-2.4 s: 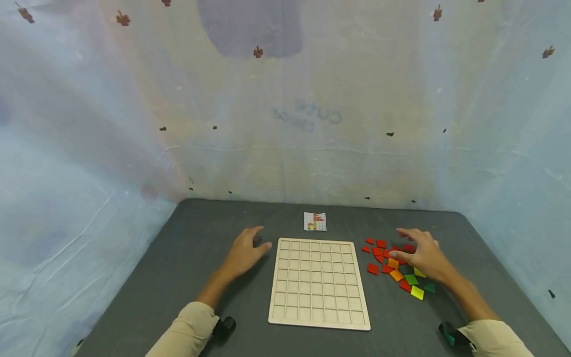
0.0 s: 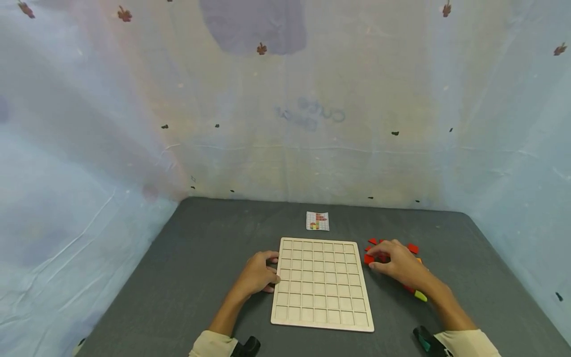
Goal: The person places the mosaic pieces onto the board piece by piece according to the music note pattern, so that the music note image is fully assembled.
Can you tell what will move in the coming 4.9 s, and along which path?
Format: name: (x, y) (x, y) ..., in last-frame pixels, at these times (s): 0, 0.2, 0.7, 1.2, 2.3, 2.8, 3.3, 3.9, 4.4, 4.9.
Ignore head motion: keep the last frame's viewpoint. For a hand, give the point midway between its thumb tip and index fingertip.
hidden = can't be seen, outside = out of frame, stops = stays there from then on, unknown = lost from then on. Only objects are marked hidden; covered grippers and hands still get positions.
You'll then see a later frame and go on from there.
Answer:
red square tile: (368, 259) (363, 256) (345, 252) (333, 249) (321, 245) stops
right hand: (364, 261) (359, 258) (342, 255) (330, 253) (318, 249) (318, 249) (317, 248) (324, 245) (341, 242) (357, 242)

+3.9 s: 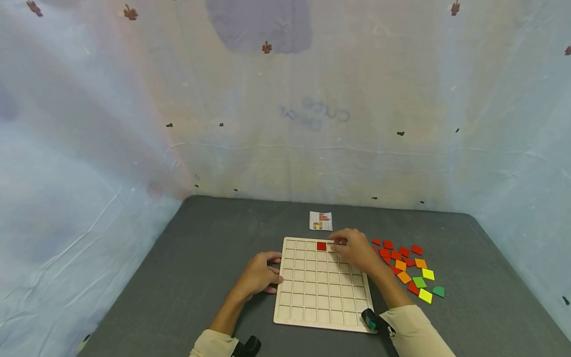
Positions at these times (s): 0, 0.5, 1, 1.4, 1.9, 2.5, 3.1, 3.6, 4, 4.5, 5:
red triangle tile: (373, 251) (373, 251) (373, 251) (373, 251) (373, 251) (374, 252) (372, 251) (366, 246) (357, 245) (348, 243) (338, 243)
right hand: (327, 245) (345, 242) (360, 243) (368, 246) (370, 251) (368, 254) (367, 254) (360, 249) (351, 249) (342, 247) (332, 247)

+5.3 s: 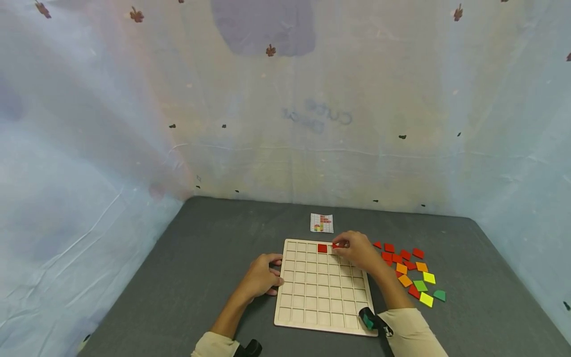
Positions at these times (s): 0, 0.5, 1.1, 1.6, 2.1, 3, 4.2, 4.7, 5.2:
right hand: (330, 250) (327, 251) (328, 253) (332, 249) (344, 244) (373, 240) (388, 248) stops

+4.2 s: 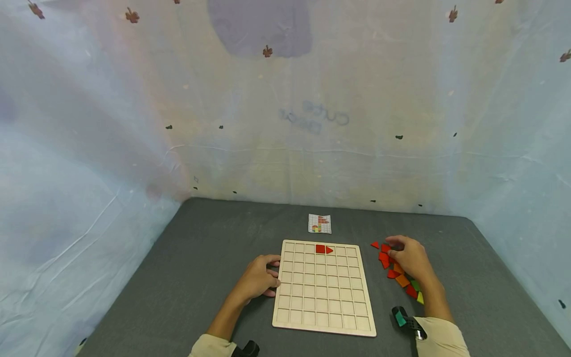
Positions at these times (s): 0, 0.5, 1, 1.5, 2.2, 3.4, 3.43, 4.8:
red square tile: (386, 248) (385, 249) (384, 248) (376, 244) (351, 245) (325, 257) (324, 258) (321, 259)
right hand: (385, 248) (385, 250) (383, 250) (372, 246) (350, 247) (323, 258) (322, 258) (334, 251)

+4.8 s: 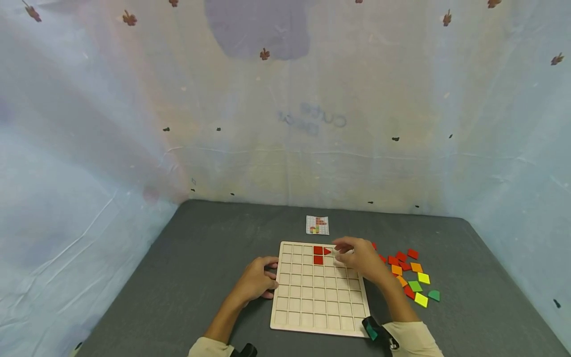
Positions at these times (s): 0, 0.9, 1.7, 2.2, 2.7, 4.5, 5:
red square tile: (384, 259) hidden (379, 257) (377, 257) (376, 257) (339, 256) (334, 261)
right hand: (332, 252) (363, 247) (371, 255) (373, 256) (374, 261) (336, 259) (331, 262)

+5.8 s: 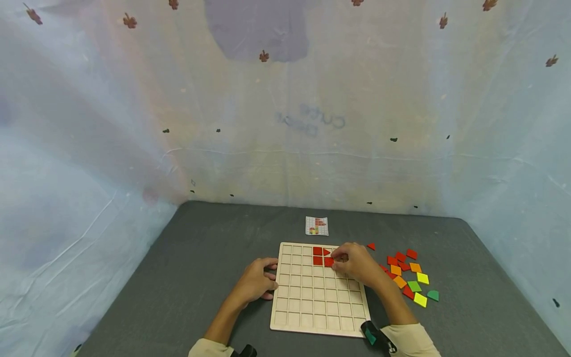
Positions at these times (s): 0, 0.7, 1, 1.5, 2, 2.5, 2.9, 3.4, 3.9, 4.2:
right hand: (329, 264) (328, 263) (331, 259) (345, 251) (359, 246) (364, 249) (365, 253) (363, 256) (361, 255) (356, 254)

